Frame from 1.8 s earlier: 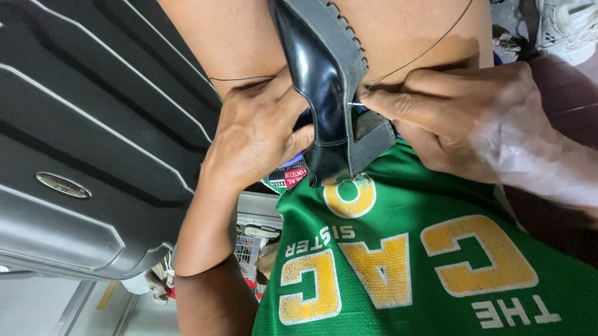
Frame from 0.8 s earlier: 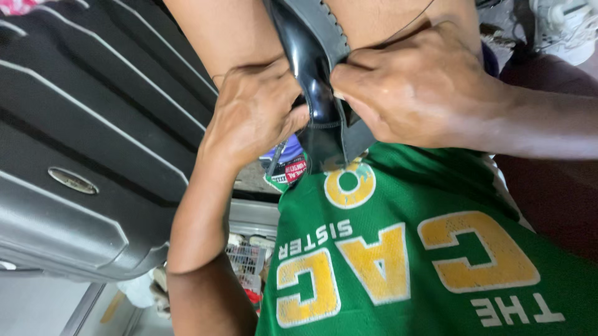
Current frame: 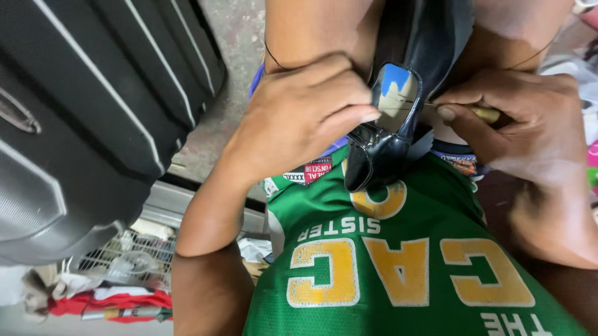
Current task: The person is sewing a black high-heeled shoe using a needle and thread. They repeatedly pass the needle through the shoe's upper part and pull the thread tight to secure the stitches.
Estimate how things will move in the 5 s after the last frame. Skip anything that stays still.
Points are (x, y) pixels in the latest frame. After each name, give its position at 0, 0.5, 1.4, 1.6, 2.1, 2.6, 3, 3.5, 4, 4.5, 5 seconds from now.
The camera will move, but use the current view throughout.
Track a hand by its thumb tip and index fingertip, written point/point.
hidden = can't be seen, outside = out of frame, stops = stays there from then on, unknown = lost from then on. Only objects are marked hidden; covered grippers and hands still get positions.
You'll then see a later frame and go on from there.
black high-heeled shoe: (411, 84) (407, 76) (391, 90) (387, 89) (404, 55) (406, 62) (395, 42) (395, 41) (394, 85) (377, 92) (381, 88)
sewing awl with wooden handle: (477, 113) (469, 108) hidden hidden (434, 118) (428, 115) (448, 110) (466, 111) (485, 112) (430, 125) (439, 124)
black thread: (273, 58) (281, 68) (458, 73) (473, 66) (423, 90) (414, 112) (442, 103) (427, 144) (451, 101) (426, 114) (426, 115)
left hand: (375, 111)/(363, 102) (366, 98)/(377, 81) (372, 105)/(373, 99) (362, 109)/(366, 101) (425, 132)/(422, 102) (389, 112)/(401, 82) (416, 142)/(451, 60) (438, 148)/(445, 26) (344, 85)/(352, 80) (350, 89)/(322, 106) (372, 108)/(356, 105)
right hand: (449, 104)/(445, 93) (433, 103)/(428, 91) (418, 131)/(466, 116) (429, 131)/(475, 130) (458, 128)/(500, 132) (429, 119)/(438, 99) (423, 127)/(427, 111) (446, 115)/(443, 90) (477, 121)/(468, 68) (372, 152)/(412, 79) (383, 154)/(412, 82)

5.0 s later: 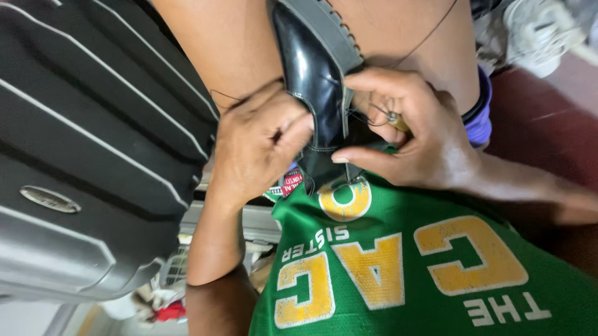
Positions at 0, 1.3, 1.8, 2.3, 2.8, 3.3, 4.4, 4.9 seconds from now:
black high-heeled shoe: (323, 95) (322, 91) (327, 93) (331, 86) (324, 86) (320, 89) (323, 88) (348, 101)
sewing awl with wooden handle: (395, 119) hidden (422, 116) (394, 108) (371, 102) (352, 97) hidden (372, 103)
black thread: (372, 118) (371, 86) (432, 22) (422, 43) stops
left hand: (317, 119)/(300, 119) (309, 114)/(271, 126) (314, 121)/(313, 105) (328, 128)/(316, 132) (335, 126)/(317, 106) (331, 123)/(317, 102) (335, 115)/(320, 104) (174, 102)/(176, 105)
right hand: (345, 161)/(354, 81) (378, 138)/(392, 61) (375, 134)/(385, 139) (345, 127)/(361, 129) (427, 95)/(399, 78) (381, 105)/(358, 88) (362, 100)/(367, 97) (379, 112)/(385, 104)

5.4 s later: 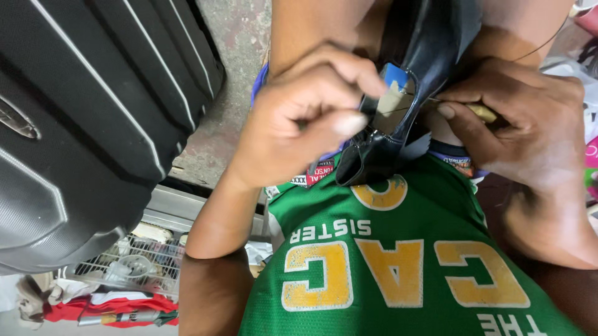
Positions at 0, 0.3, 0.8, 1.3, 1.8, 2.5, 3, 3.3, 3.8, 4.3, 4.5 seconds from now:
black high-heeled shoe: (420, 84) (401, 83) (388, 91) (385, 94) (404, 57) (402, 48) (392, 46) (400, 34) (384, 92) (374, 95) (379, 94)
sewing awl with wooden handle: (477, 112) (459, 109) (442, 100) (431, 94) (452, 108) (459, 126) (429, 129) (411, 130) (441, 118) (435, 116) (442, 110)
black thread: (402, 105) (279, 73) (479, 54) (417, 92) (456, 68) (450, 119) (426, 146) (476, 43) (424, 102) (299, 91) (327, 79)
left hand: (347, 111)/(344, 111) (360, 92)/(363, 84) (367, 103)/(369, 96) (367, 109)/(370, 101) (439, 111)/(448, 90) (419, 142)/(447, 70) (432, 149)/(430, 34) (402, 130)/(422, 74) (374, 114)/(357, 104) (224, 54)/(219, 75) (288, 82)/(279, 80)
right hand: (442, 103)/(450, 96) (427, 103)/(429, 98) (421, 121)/(429, 105) (455, 119)/(502, 109) (440, 130)/(487, 126) (422, 142)/(422, 123) (435, 117)/(422, 91) (435, 114)/(426, 81) (381, 149)/(427, 72) (372, 140)/(417, 66) (384, 146)/(430, 52)

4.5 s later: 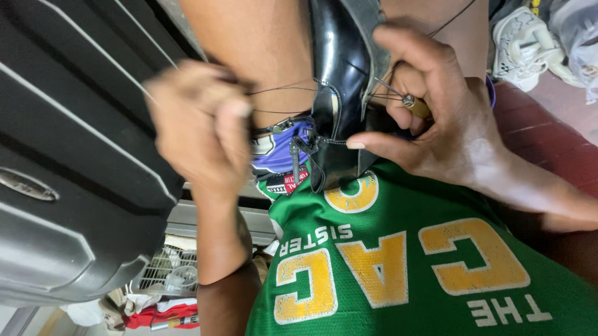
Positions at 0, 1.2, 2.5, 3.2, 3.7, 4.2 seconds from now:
black high-heeled shoe: (346, 93) (348, 85) (372, 98) (343, 92) (336, 100) (347, 104)
sewing awl with wooden handle: (413, 104) hidden hidden hidden (367, 104) (381, 106)
black thread: (280, 90) (437, 40) (495, 52) (434, 48) stops
left hand: (242, 96)/(236, 94) (349, 127)/(332, 128) (364, 145)/(333, 135) (340, 120)/(341, 102) (341, 124)/(325, 120) (326, 122)/(328, 104)
right hand: (359, 146)/(392, 44) (354, 121)/(378, 121) (453, 82)/(443, 103) (404, 104)/(390, 87) (401, 117)/(381, 99) (415, 123)/(396, 97)

